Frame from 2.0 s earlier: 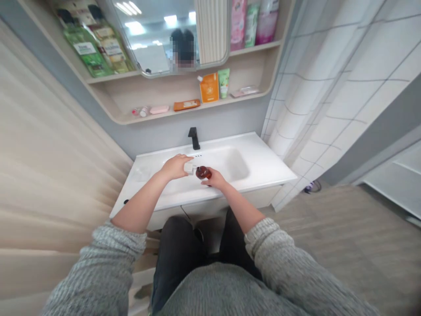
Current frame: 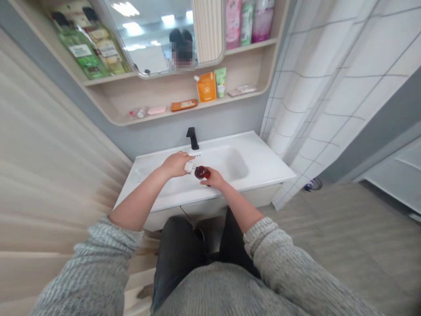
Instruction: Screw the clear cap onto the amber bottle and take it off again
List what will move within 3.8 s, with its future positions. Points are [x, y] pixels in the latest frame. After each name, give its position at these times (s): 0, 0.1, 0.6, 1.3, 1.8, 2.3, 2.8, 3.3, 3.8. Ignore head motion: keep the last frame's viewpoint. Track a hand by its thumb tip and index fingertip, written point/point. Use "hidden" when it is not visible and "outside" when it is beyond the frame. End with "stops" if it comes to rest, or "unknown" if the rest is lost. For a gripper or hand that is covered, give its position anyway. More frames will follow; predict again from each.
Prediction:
small clear bottle: [189, 167] [190, 167] [190, 166] [191, 166] [193, 163] [196, 163] [198, 163] [198, 163] [194, 162]
left hand: [186, 171]/[195, 159] [186, 171]/[195, 159] [188, 172]/[196, 159] [187, 170]/[196, 158] [189, 166]/[199, 157] [192, 164]/[202, 158] [195, 164]/[204, 159] [196, 168]/[205, 161] [190, 167]/[199, 156]

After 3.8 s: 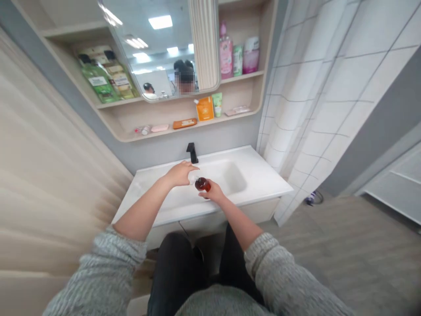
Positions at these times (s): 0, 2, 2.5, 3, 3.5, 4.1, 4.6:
amber bottle with white label: [203, 185] [260, 171] stops
small clear bottle: [193, 176] [180, 192] [183, 193] [191, 191] [195, 191] stops
white and clear pump cap: hidden [141, 207] [141, 207] [141, 207] [141, 198] [175, 191] [187, 189]
left hand: [189, 181]/[198, 171] [186, 197]/[178, 188] [187, 197]/[178, 193] [182, 199]/[183, 192] [150, 202]/[145, 199] [181, 192]/[180, 190] [189, 192]/[188, 188]
right hand: [199, 195]/[202, 182] [254, 172]/[266, 164] [195, 198]/[195, 185] [190, 196]/[195, 186] [191, 199]/[194, 188] [191, 200]/[193, 189] [190, 201]/[191, 189]

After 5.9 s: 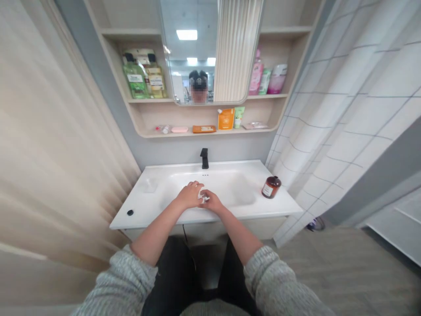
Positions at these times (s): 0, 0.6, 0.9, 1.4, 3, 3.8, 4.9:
small clear bottle: [205, 198] [204, 199] [204, 199] [204, 199] [150, 190] stops
black screw cap: [130, 212] [130, 212] [130, 212] [130, 212] hidden [180, 202] [187, 203]
white and clear pump cap: [201, 193] [200, 196] [200, 195] [201, 195] [147, 183] stops
left hand: [201, 197]/[202, 188] [200, 201]/[201, 193] [199, 199]/[201, 193] [199, 197]/[201, 194] [142, 204]/[129, 200] [181, 203]/[181, 200] [192, 205]/[189, 203]
right hand: [198, 206]/[200, 195] [198, 206]/[200, 195] [198, 206]/[200, 195] [198, 206]/[200, 195] [200, 199]/[199, 194] [201, 200]/[201, 194] [262, 188]/[272, 187]

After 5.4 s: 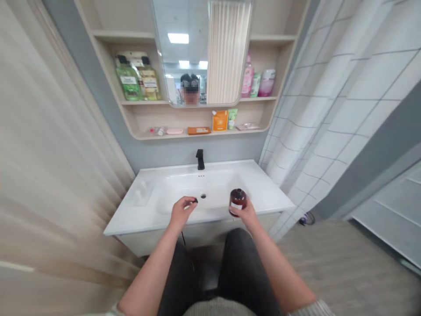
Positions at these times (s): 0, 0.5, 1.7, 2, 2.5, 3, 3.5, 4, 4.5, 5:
amber bottle with white label: [237, 203] [212, 220] [213, 223] [212, 225] [211, 226] [205, 227] [207, 225] [254, 184] [242, 185] [184, 206]
black screw cap: [194, 201] [209, 207] [210, 218] [209, 218] [208, 218] [200, 215] [204, 213] [257, 175] [244, 176] [185, 197]
left hand: [196, 202]/[194, 201] [209, 208]/[207, 206] [205, 217]/[215, 210] [208, 216]/[213, 209] [206, 220]/[204, 222] [205, 217]/[203, 216] [208, 214]/[203, 215] [182, 204]/[179, 202] [184, 205]/[184, 201] [189, 214]/[184, 199]
right hand: [229, 206]/[235, 195] [205, 231]/[208, 210] [206, 236]/[208, 214] [205, 237]/[207, 216] [205, 240]/[205, 217] [201, 241]/[200, 218] [205, 242]/[201, 217] [245, 184]/[254, 179] [233, 187]/[240, 180] [179, 216]/[183, 200]

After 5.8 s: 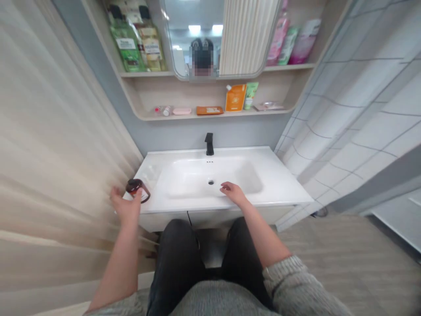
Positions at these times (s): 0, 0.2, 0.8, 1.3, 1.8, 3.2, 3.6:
small clear bottle: [151, 175] [151, 175] [160, 172] [215, 190] stops
white and clear pump cap: [149, 168] [149, 168] [180, 177] [209, 185] stops
left hand: [139, 187]/[115, 184] [142, 170]/[136, 166] [161, 170]/[158, 167] [213, 190]/[213, 183] [214, 185]/[212, 183] [213, 189]/[210, 183] [210, 187]/[207, 185]
right hand: [221, 189]/[220, 187] [221, 188]/[221, 186] [224, 186]/[223, 182] [212, 204]/[213, 184] stops

